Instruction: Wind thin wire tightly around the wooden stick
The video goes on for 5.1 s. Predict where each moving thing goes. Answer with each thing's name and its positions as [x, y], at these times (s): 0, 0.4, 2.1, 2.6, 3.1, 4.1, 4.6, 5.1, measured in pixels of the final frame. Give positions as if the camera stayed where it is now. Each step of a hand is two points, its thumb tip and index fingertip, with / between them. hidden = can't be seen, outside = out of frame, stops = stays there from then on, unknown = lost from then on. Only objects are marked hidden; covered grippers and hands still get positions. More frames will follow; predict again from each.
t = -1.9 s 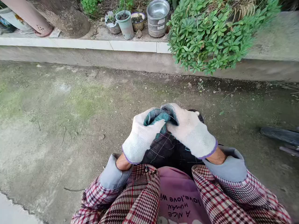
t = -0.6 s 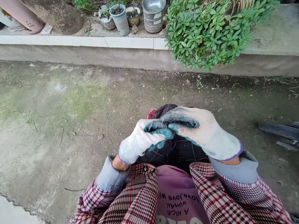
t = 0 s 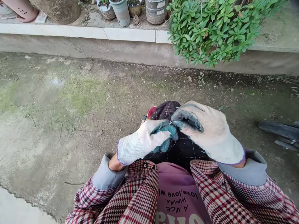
thin pale wire: [170, 123] [171, 124] [169, 128] [167, 129] [166, 129] [164, 118] [164, 120] [167, 128]
right hand: [177, 120]/[170, 119] [176, 122]/[165, 118] [175, 125]/[163, 122] [175, 127]/[161, 127] [173, 125]/[165, 124] unknown

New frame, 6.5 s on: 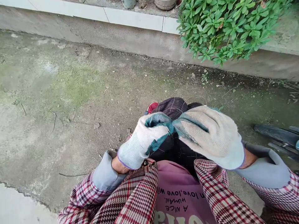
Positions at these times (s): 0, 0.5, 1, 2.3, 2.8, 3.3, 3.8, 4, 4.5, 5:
left hand: [176, 130]/[170, 127] [171, 131]/[173, 130] [175, 127]/[168, 129] [171, 127]/[169, 127] [167, 129]/[172, 126] [168, 126]/[168, 126] [166, 128]/[172, 126] [165, 124]/[166, 118] [165, 124]/[164, 124] [162, 122]/[162, 121]
right hand: [179, 126]/[172, 126] [171, 126]/[177, 131] [182, 126]/[175, 122] [180, 125]/[176, 122] [172, 121]/[183, 130] [178, 125]/[170, 123] [171, 121]/[187, 129] [177, 116]/[174, 117] [173, 120]/[171, 122] [177, 118]/[170, 116]

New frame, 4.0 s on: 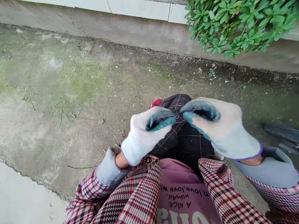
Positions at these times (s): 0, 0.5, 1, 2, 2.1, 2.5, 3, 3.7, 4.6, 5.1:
thin pale wire: [179, 119] [176, 122] [176, 119] [176, 128] [180, 133] [170, 129] [173, 126] [177, 136] [170, 130] [171, 116]
left hand: [171, 122]/[172, 117] [171, 123]/[170, 123] [168, 120]/[168, 120] [173, 129]/[172, 131] [171, 130]/[175, 132] [167, 122]/[166, 123] [167, 122]/[166, 123] [173, 126]/[170, 126] [169, 123]/[173, 117] [173, 120]/[173, 115]
right hand: [184, 115]/[181, 116] [180, 119]/[177, 121] [184, 116]/[176, 114] [173, 120]/[177, 126] [171, 119]/[181, 126] [179, 120]/[171, 119] [175, 118]/[175, 123] [183, 121]/[172, 123] [167, 121]/[166, 115] [172, 129]/[168, 114]

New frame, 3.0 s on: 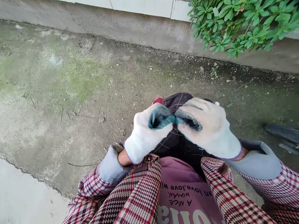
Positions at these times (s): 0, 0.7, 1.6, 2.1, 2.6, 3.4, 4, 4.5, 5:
thin pale wire: [176, 124] [181, 134] [174, 128] [175, 114] [174, 108] [176, 120] [177, 120] [178, 120] [180, 127]
left hand: [170, 120]/[169, 121] [177, 124]/[174, 124] [173, 121]/[176, 115] [177, 118]/[176, 113] [169, 119]/[171, 113] [178, 120]/[177, 116] [177, 120]/[178, 116] [177, 123]/[174, 123] [177, 131]/[178, 128]
right hand: [178, 117]/[178, 122] [187, 119]/[176, 122] [170, 119]/[169, 113] [175, 127]/[171, 112] [180, 119]/[172, 100] [172, 124]/[171, 122] [174, 121]/[177, 122] [179, 121]/[175, 121] [190, 129]/[178, 129]

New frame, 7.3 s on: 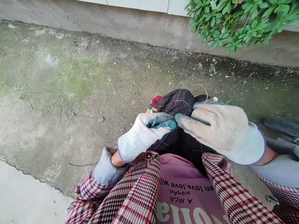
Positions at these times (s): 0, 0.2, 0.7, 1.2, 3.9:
thin pale wire: [192, 100] [181, 116] [185, 104] [200, 99] [195, 111]
left hand: [181, 126]/[176, 129] [172, 126]/[173, 119] [180, 121]/[181, 116] [189, 116]/[189, 117] [178, 124]/[187, 120]
right hand: [185, 121]/[176, 125] [180, 121]/[175, 115] [185, 116]/[182, 117] [197, 118]/[193, 116] unknown

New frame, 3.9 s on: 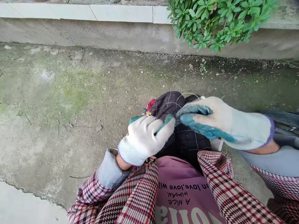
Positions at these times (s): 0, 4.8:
thin pale wire: [180, 112] [208, 94]
left hand: [165, 126]/[174, 121] [162, 104]/[162, 101]

